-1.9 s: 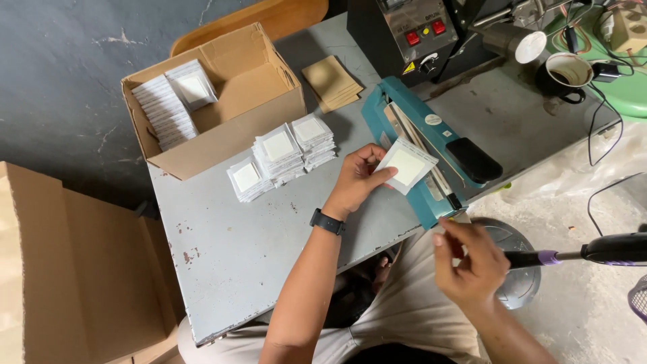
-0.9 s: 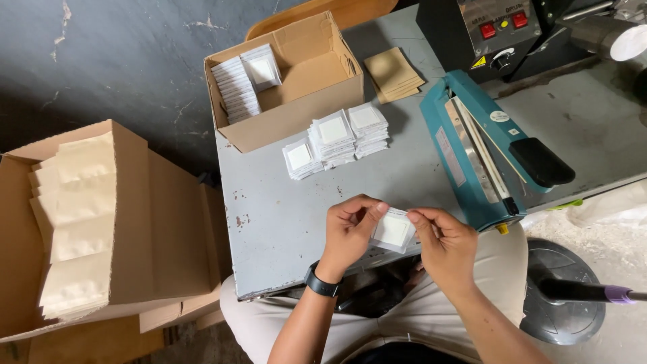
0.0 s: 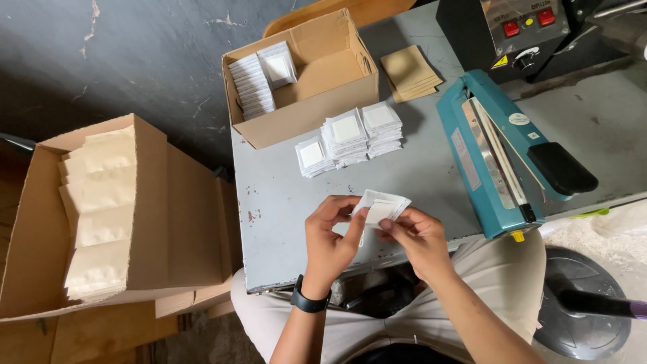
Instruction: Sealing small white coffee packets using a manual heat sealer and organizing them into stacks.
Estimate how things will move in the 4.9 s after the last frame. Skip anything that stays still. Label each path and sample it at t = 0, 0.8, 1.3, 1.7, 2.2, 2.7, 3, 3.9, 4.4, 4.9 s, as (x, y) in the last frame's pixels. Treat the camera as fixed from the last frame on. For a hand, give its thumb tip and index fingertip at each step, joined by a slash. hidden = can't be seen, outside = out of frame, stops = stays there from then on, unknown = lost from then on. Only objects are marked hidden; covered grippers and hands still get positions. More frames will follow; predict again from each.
white coffee packet: (381, 209) (383, 202) (382, 197) (365, 202) (368, 209) (366, 215) (367, 213) (366, 213) (366, 213) (372, 201)
white coffee packet: (311, 154) (311, 154) (311, 154) (311, 154) (311, 154) (311, 154) (311, 154) (311, 154) (309, 151) (361, 199)
left hand: (364, 209)/(363, 203) (383, 189)/(381, 189) (376, 192)/(370, 185) (358, 208)/(354, 200) (366, 222)/(360, 214) (361, 211)/(364, 210) (363, 214)/(360, 212) (314, 171)/(312, 162) (313, 167)/(312, 163) (353, 207)/(352, 202)
right hand: (382, 219)/(384, 217) (372, 222)/(375, 219) (377, 219)/(378, 218) (390, 206)/(388, 202) (381, 200)/(379, 195) (381, 204)/(378, 199) (383, 202)/(378, 204) (382, 199)/(379, 201) (380, 198)/(378, 200) (394, 194)/(387, 195)

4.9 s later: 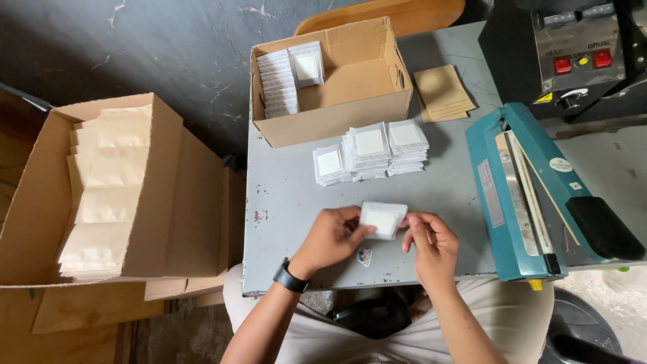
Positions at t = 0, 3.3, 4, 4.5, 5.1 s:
white coffee packet: (380, 219) (333, 156) stops
white coffee packet: (306, 66) (306, 66) (306, 66) (318, 64) (317, 33)
left hand: (369, 226)/(369, 220) (313, 147)/(308, 141) (314, 146)/(309, 138) (317, 145)/(311, 138) (320, 147)/(315, 139)

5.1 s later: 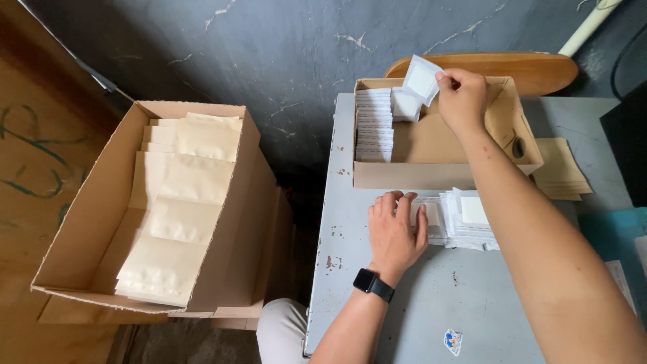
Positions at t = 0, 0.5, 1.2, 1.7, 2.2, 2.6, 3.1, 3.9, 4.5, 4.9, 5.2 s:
white coffee packet: (423, 80) (492, 239) outside outside (605, 360) outside outside outside outside stops
left hand: (421, 208)/(415, 197) (433, 224)/(435, 215) (587, 356)/(592, 350) outside outside/(643, 354) (631, 307)/(629, 304) outside outside outside outside outside
right hand: (439, 77)/(436, 77) (536, 221)/(523, 225) outside/(592, 360) outside outside outside outside outside outside outside outside

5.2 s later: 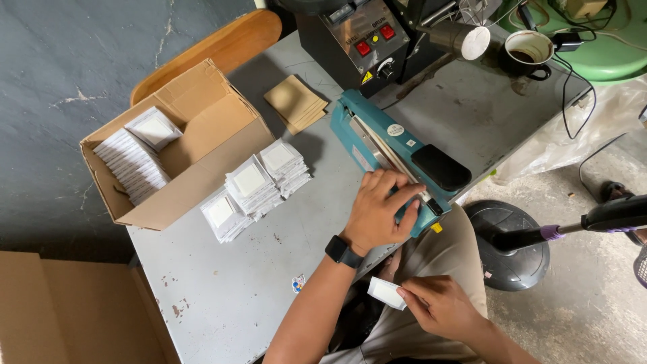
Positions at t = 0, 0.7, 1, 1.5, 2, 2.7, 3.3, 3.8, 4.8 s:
white coffee packet: (387, 293) (403, 242) (402, 218) (377, 177) stops
left hand: (415, 200)/(423, 190) (376, 181)/(394, 180) (395, 220)/(404, 213) (371, 175)/(372, 159) (380, 176)/(377, 164) stops
right hand: (402, 292)/(415, 302) (430, 246)/(422, 245) (426, 222)/(419, 221) (452, 212)/(446, 208) (487, 151)/(485, 145) (405, 150)/(408, 148) (405, 163)/(397, 147) (408, 161)/(398, 149) (403, 166)/(404, 153)

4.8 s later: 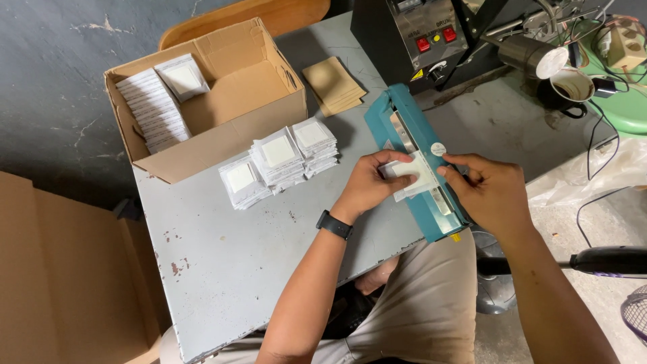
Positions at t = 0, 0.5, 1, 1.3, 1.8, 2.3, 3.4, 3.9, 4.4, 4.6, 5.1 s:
left hand: (415, 179)/(412, 165) (405, 173)/(400, 157) (404, 174)/(403, 169) (405, 175)/(403, 171) (406, 174)/(403, 171) (405, 175)/(403, 172) (408, 175)/(403, 175) (408, 176)/(404, 171) (407, 173)/(405, 172) (407, 171)/(406, 169) (406, 164)/(405, 161)
right hand: (442, 172)/(445, 159) (445, 171)/(445, 160) (449, 170)/(446, 160) (449, 171)/(447, 160) (449, 169)/(446, 160) (450, 169)/(447, 160) (488, 134)/(490, 134) (485, 138)/(487, 137) (480, 140)/(481, 140) (468, 149)/(467, 147) (465, 153)/(464, 149)

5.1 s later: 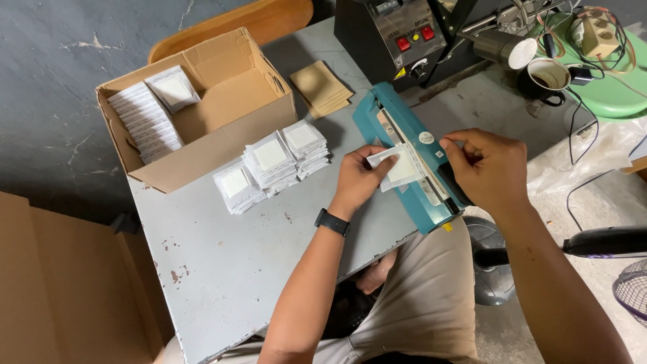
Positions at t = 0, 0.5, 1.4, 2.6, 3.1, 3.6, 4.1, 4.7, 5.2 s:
left hand: (394, 158)/(393, 155) (393, 159)/(391, 155) (392, 160)/(390, 156) (394, 163)/(391, 163) (397, 165)/(392, 164) (399, 166)/(392, 162) (396, 168)/(388, 163) (396, 171)/(391, 164) (404, 180)/(395, 176)
right hand: (449, 142)/(447, 139) (444, 147)/(443, 145) (439, 158)/(438, 157) (436, 160)/(438, 157) (438, 156)/(440, 157) (441, 145)/(442, 147) (443, 144)/(444, 144) (428, 160)/(427, 159) (423, 163)/(426, 164)

